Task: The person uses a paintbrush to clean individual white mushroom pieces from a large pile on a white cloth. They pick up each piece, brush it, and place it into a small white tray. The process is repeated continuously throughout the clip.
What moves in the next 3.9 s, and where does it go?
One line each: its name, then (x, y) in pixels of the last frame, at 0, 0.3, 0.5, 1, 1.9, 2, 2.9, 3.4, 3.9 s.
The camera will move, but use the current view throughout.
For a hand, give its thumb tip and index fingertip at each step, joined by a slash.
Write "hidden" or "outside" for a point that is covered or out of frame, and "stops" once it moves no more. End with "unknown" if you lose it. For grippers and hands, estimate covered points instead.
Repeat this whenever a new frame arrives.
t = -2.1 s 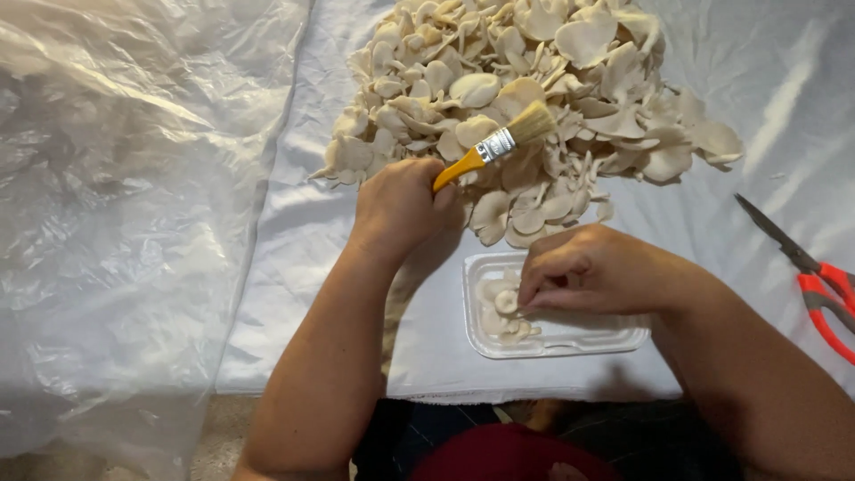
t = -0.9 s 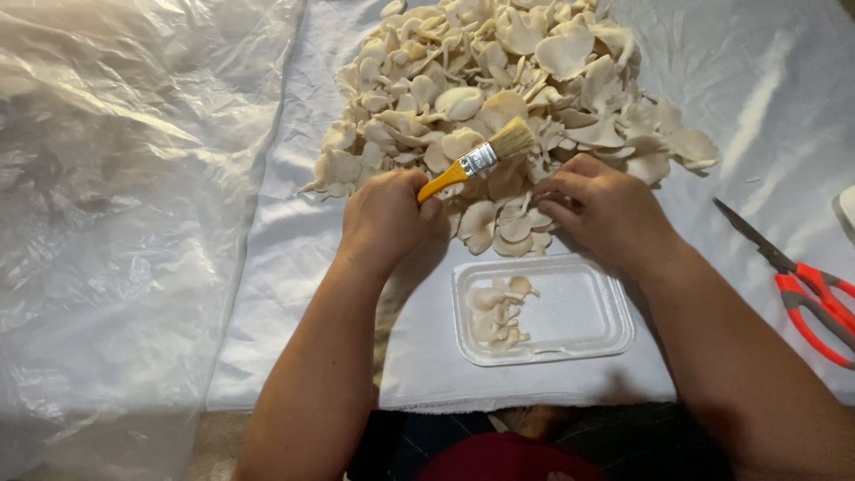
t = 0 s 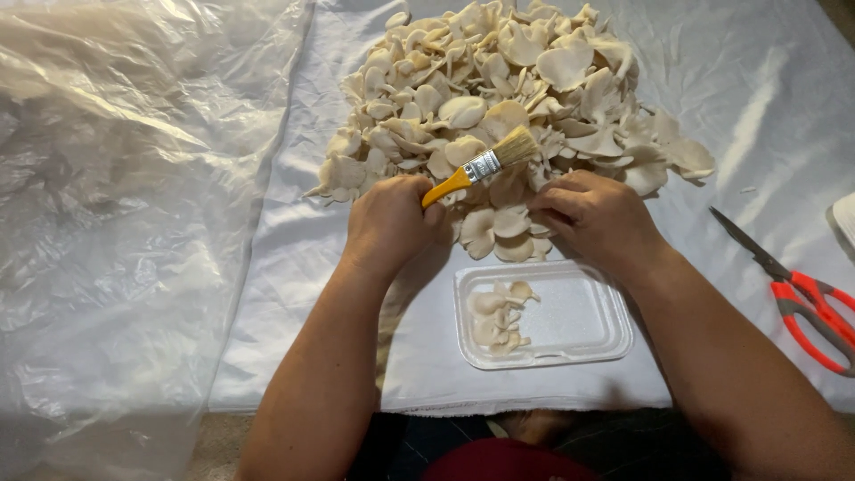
yellow-handled paintbrush: (476, 170) (475, 169) (474, 168) (474, 167) (490, 179) (496, 190) (499, 197) (481, 177) (507, 204)
small white mushroom piece: hidden hidden hidden hidden (559, 189) (561, 190) (565, 189) (574, 167) (567, 191)
left hand: (436, 202)/(431, 204) (435, 203)/(431, 205) (430, 202)/(427, 211) (427, 203)/(425, 211) (445, 210)/(441, 216) (450, 215)/(446, 222) (452, 218)/(451, 222) (436, 206)/(434, 210) (463, 224)/(460, 228)
right hand: (531, 214)/(533, 206) (553, 200)/(556, 192) (706, 110)/(696, 124) (591, 201)/(584, 196) (562, 195)/(561, 178) (558, 196)/(559, 180) (568, 183)/(570, 174) (590, 168)/(592, 158) (571, 179)/(571, 171)

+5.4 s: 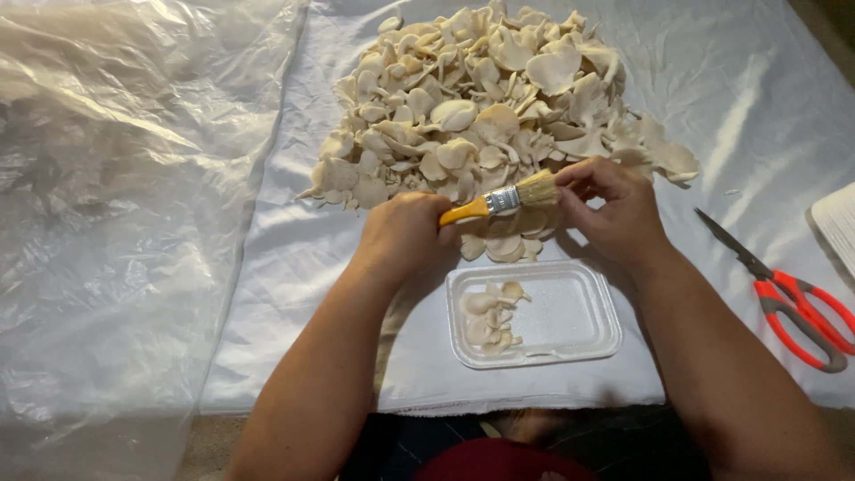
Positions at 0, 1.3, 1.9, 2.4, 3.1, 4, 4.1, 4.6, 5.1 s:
yellow-handled paintbrush: (496, 203) (455, 164) (462, 170) (463, 170) (488, 191) (493, 200) (493, 203) (467, 174) (466, 170)
small white mushroom piece: (553, 192) (493, 317) stops
small round white mushroom piece: hidden hidden hidden (558, 201) (549, 189) (548, 190) (546, 192) (553, 167) (560, 159)
left hand: (451, 223)/(451, 224) (416, 202)/(413, 198) (422, 205)/(419, 202) (425, 203)/(421, 206) (447, 216)/(442, 220) (449, 216)/(442, 224) (450, 219)/(443, 227) (433, 206)/(425, 211) (428, 203)/(423, 206)
right hand: (554, 188)/(557, 178) (551, 200)/(550, 190) (577, 199)/(579, 185) (574, 207)/(572, 198) (553, 205)/(555, 192) (553, 191)/(560, 171) (549, 193)/(555, 174) (566, 179)/(573, 164) (575, 170)/(584, 156)

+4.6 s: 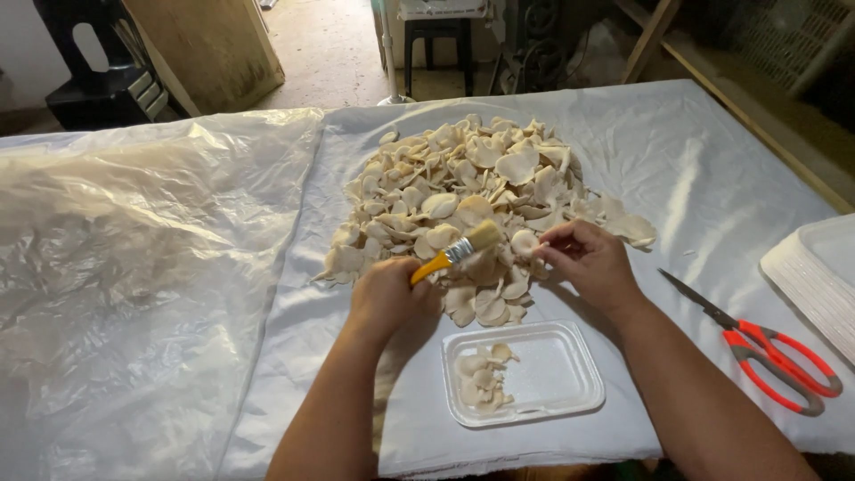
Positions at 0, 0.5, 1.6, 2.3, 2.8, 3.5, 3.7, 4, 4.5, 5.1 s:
yellow-handled paintbrush: (453, 254) (452, 250) (448, 254) (457, 254) (461, 259) (445, 248) (450, 250) (477, 270) (449, 249) (478, 272)
left hand: (426, 282)/(420, 287) (422, 280)/(418, 283) (418, 281)/(415, 283) (426, 282)/(423, 285) (428, 284)/(425, 289) (417, 277)/(413, 282) (420, 279)/(416, 282) (442, 292)/(439, 295) (418, 278)/(415, 280) (442, 293)/(440, 296)

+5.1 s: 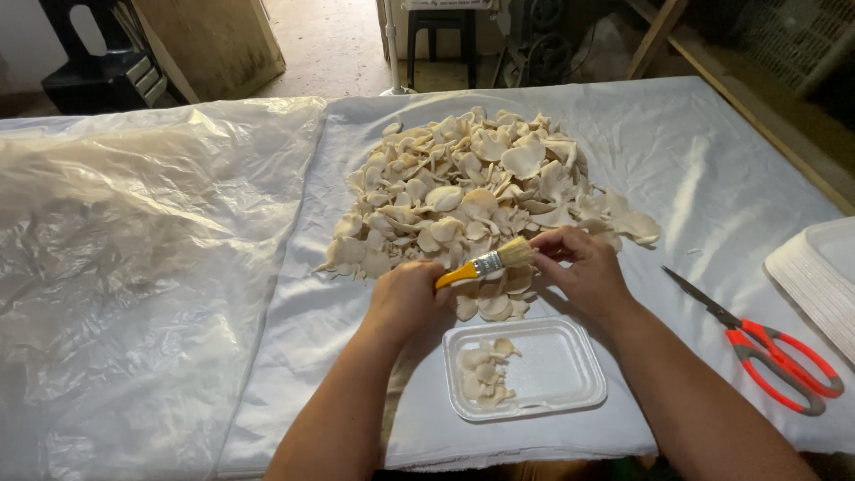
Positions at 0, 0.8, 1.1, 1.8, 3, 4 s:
yellow-handled paintbrush: (482, 266) (469, 256) (484, 269) (465, 251) (476, 261) (455, 244)
left hand: (445, 287)/(444, 289) (435, 277)/(432, 284) (448, 288)/(446, 294) (432, 276)/(429, 279) (441, 281)/(438, 288) (423, 273)/(419, 276)
right hand: (528, 257)/(534, 242) (543, 244)/(549, 230) (530, 258)/(534, 243) (541, 247)/(546, 234) (534, 253)/(540, 239) (542, 244)/(548, 229)

